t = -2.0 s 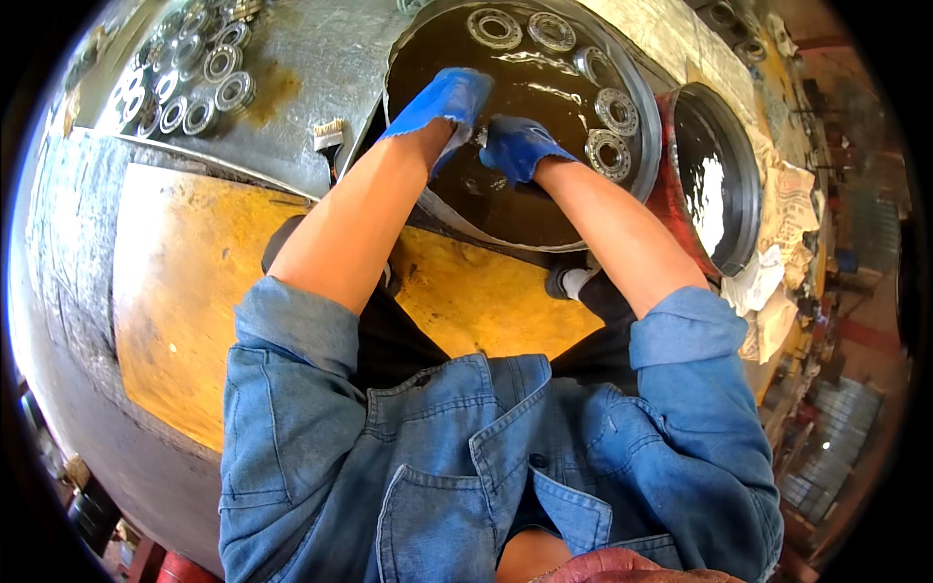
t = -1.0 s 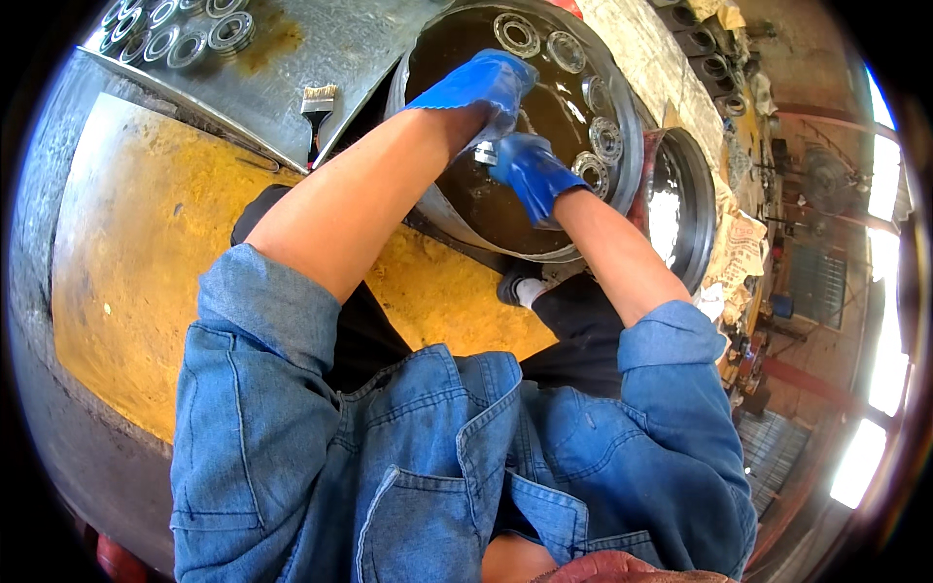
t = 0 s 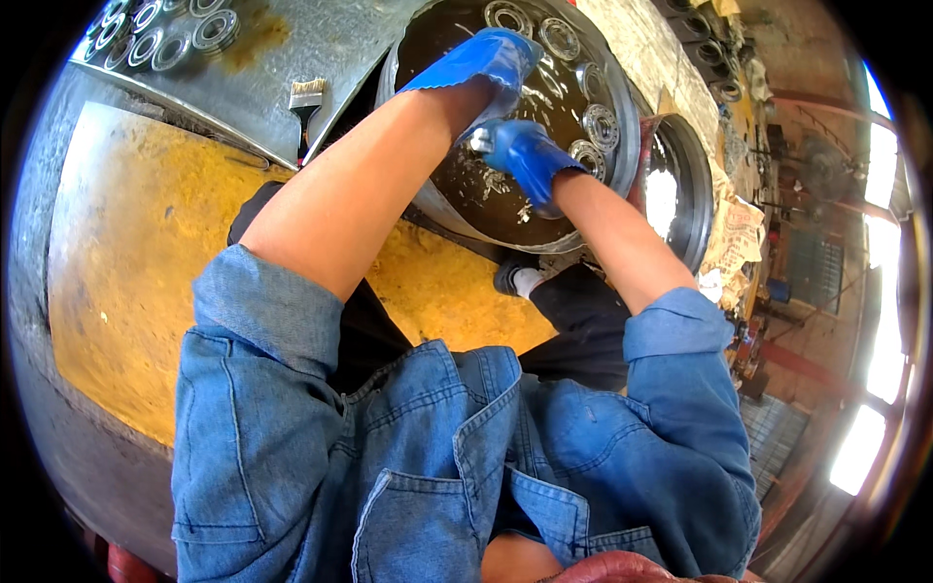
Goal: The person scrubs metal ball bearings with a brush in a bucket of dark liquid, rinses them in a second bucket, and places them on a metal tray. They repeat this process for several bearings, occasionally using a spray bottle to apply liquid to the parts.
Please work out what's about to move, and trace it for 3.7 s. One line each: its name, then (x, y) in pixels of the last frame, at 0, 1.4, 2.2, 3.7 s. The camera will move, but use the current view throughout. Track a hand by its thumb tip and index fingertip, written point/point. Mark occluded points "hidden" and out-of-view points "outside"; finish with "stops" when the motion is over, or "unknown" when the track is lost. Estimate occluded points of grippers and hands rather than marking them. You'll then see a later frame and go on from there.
left hand: (522, 68)/(527, 63) (536, 58)/(546, 58) (523, 61)/(534, 47) (522, 32)/(532, 14)

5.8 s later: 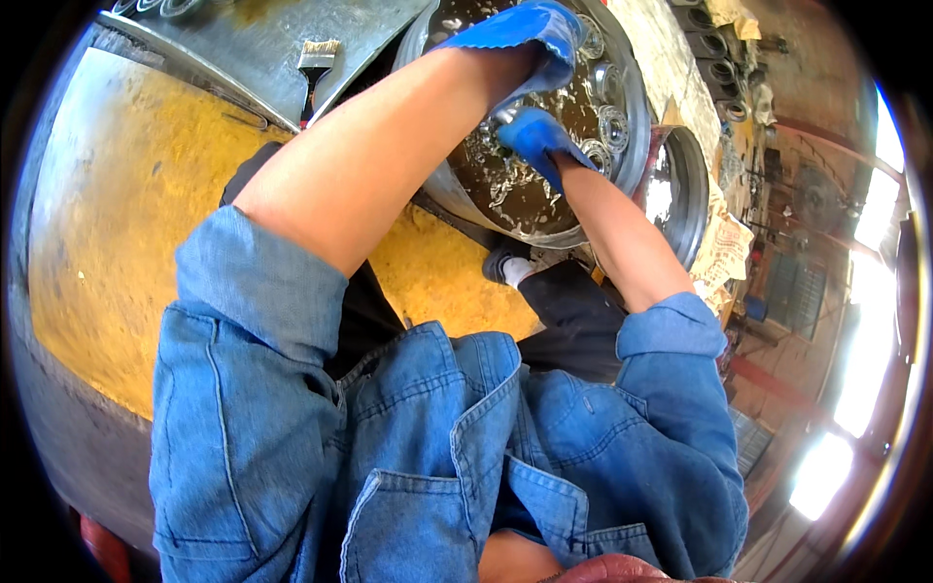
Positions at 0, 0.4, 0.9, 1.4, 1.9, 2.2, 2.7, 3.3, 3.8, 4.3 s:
steel roller bearing: (504, 117) (495, 132) (490, 125) (488, 129) (495, 124) (491, 128) (488, 127) (488, 130) (495, 130) (496, 125)
left hand: (582, 25)/(568, 12) (581, 23)/(568, 10) (572, 20)/(561, 8) (572, 15)/(560, 0) outside unknown

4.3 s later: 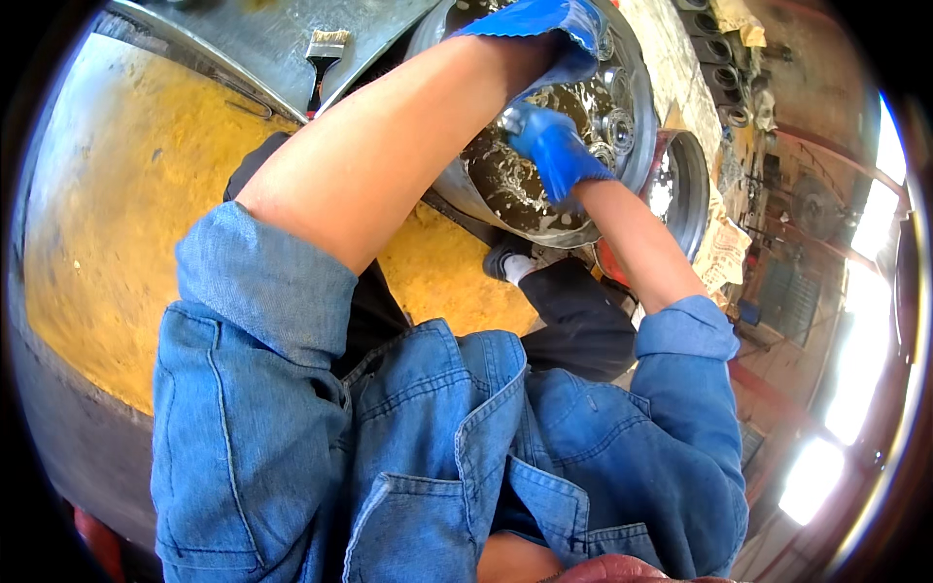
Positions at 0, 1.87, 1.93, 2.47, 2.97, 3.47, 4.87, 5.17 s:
steel roller bearing: (509, 122) (502, 114) (506, 118) (543, 135) (533, 146) (538, 140) (529, 128) (528, 123)
right hand: (522, 128)/(527, 126) (520, 136)/(519, 121) (518, 136)/(517, 121) (552, 151)/(544, 131) (551, 163)/(539, 143) (555, 159)/(539, 147) (595, 130)/(597, 121) (507, 13)/outside

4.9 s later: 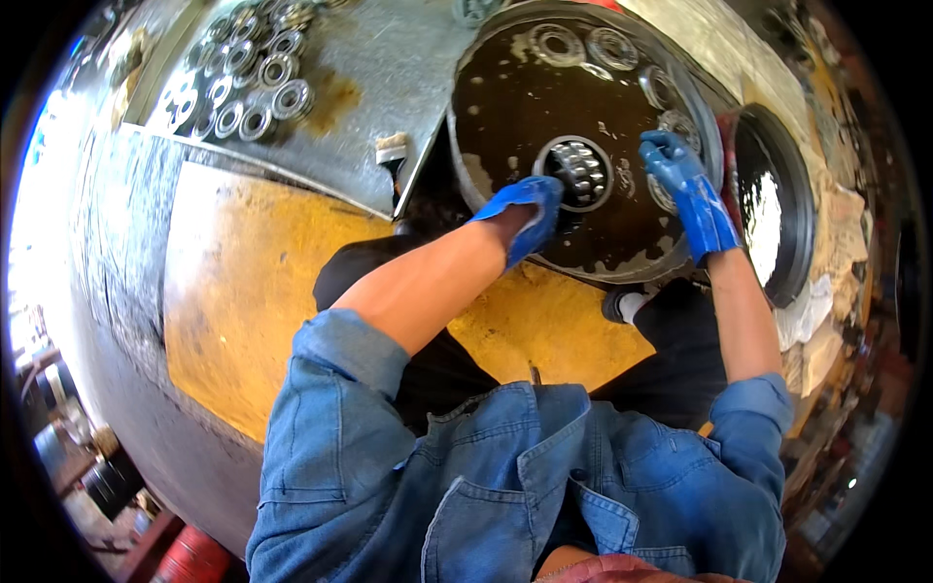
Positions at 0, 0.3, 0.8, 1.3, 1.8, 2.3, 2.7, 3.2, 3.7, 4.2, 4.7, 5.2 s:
steel roller bearing: (574, 173) (570, 170) (572, 160) (574, 150) (566, 173) (555, 183) (543, 169) (541, 174) (536, 170) (533, 167) (538, 170) (549, 170)
paintbrush with red-tipped black handle: (392, 160) (392, 160) (408, 172) (415, 160) (371, 76) (628, 167) (626, 169) (613, 169) (609, 170) (604, 169) stops
left hand: (540, 189)/(551, 181) (569, 188)/(582, 193) (604, 202)/(606, 208) (602, 232)/(601, 237) (561, 220)/(559, 221) (537, 195)/(533, 195) (530, 171)/(525, 178) (524, 181)/(519, 181) (522, 185)/(518, 183) (526, 178)/(517, 182) stops
right hand: (644, 148)/(644, 138) (492, 84)/(480, 59) (399, 180)/(400, 178) (407, 188)/(405, 188) (380, 86)/(386, 81) (649, 160)/(645, 159) (642, 158)/(641, 162) (629, 156)/(623, 159) (629, 158)/(624, 162) (627, 154)/(623, 160) (616, 157)/(612, 158) (612, 157)/(612, 157)

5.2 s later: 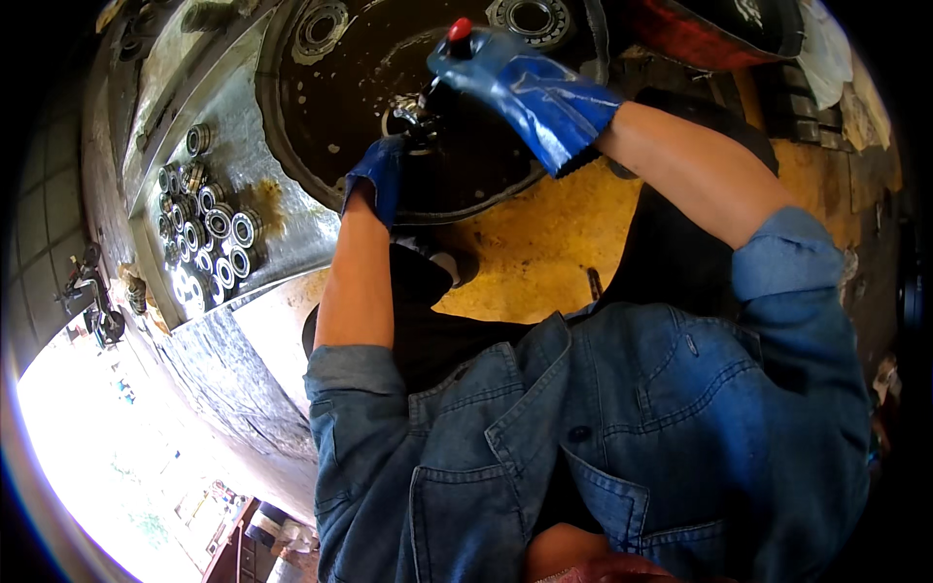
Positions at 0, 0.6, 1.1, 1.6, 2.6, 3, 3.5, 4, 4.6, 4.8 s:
steel roller bearing: (413, 122) (393, 107) (394, 108) (404, 110) (403, 121) (404, 125) (416, 115) (394, 121) (399, 120) (404, 130)
paintbrush with red-tipped black handle: (433, 87) (415, 61) (421, 65) (415, 82) outside outside stops
left hand: (391, 148)/(401, 150) (380, 133)/(399, 133) (386, 135)/(404, 132) (403, 159)/(399, 152) (387, 143)/(395, 148) (390, 142)/(385, 144) (418, 127)/(410, 115) (391, 124)/(385, 96) (328, 111)/(320, 87) (324, 120)/(318, 104)
right hand: (425, 70)/(440, 60) (412, 51)/(417, 36) (422, 56)/(425, 44) (411, 75)/(408, 60) outside (545, 9)/outside (441, 117)/(419, 92) (423, 103)/(424, 98) (412, 114)/(417, 93) (422, 120)/(423, 100)

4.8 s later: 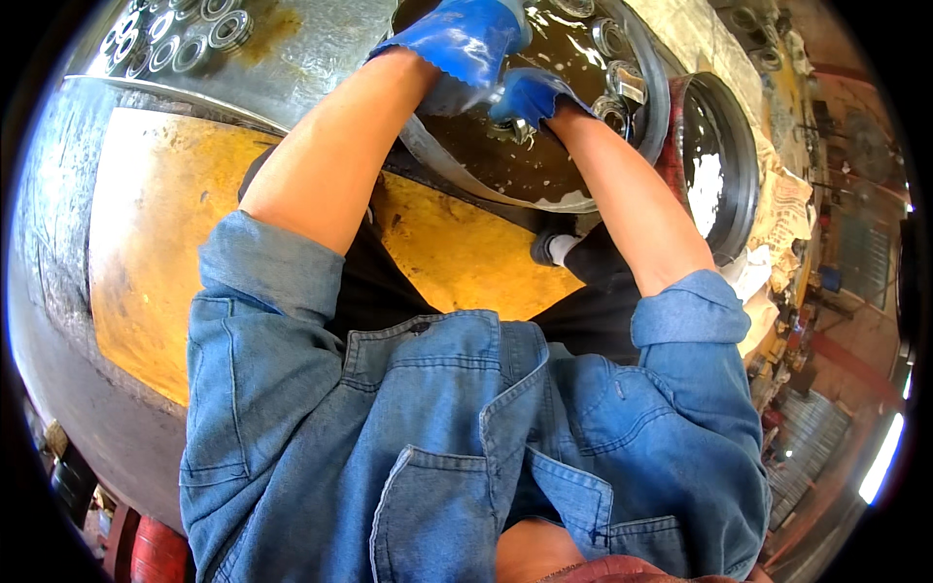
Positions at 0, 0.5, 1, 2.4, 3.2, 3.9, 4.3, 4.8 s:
steel roller bearing: (497, 99) (493, 112) (503, 93) (492, 103) (483, 109) (490, 109) (483, 112) (479, 112)
left hand: (504, 37)/(509, 25) (514, 32)/(516, 20) (515, 28)/(518, 17) (512, 19)/(517, 15) (500, 25)/(494, 27) (501, 19)/(492, 28) (502, 18)/(494, 26) (491, 20)/(484, 27)
right hand: (497, 106)/(504, 95) (501, 120)/(503, 109) (498, 111)/(500, 98) (500, 115)/(498, 101) (503, 117)/(502, 106) (514, 116)/(499, 108) (514, 116)/(513, 103) (501, 118)/(505, 110)

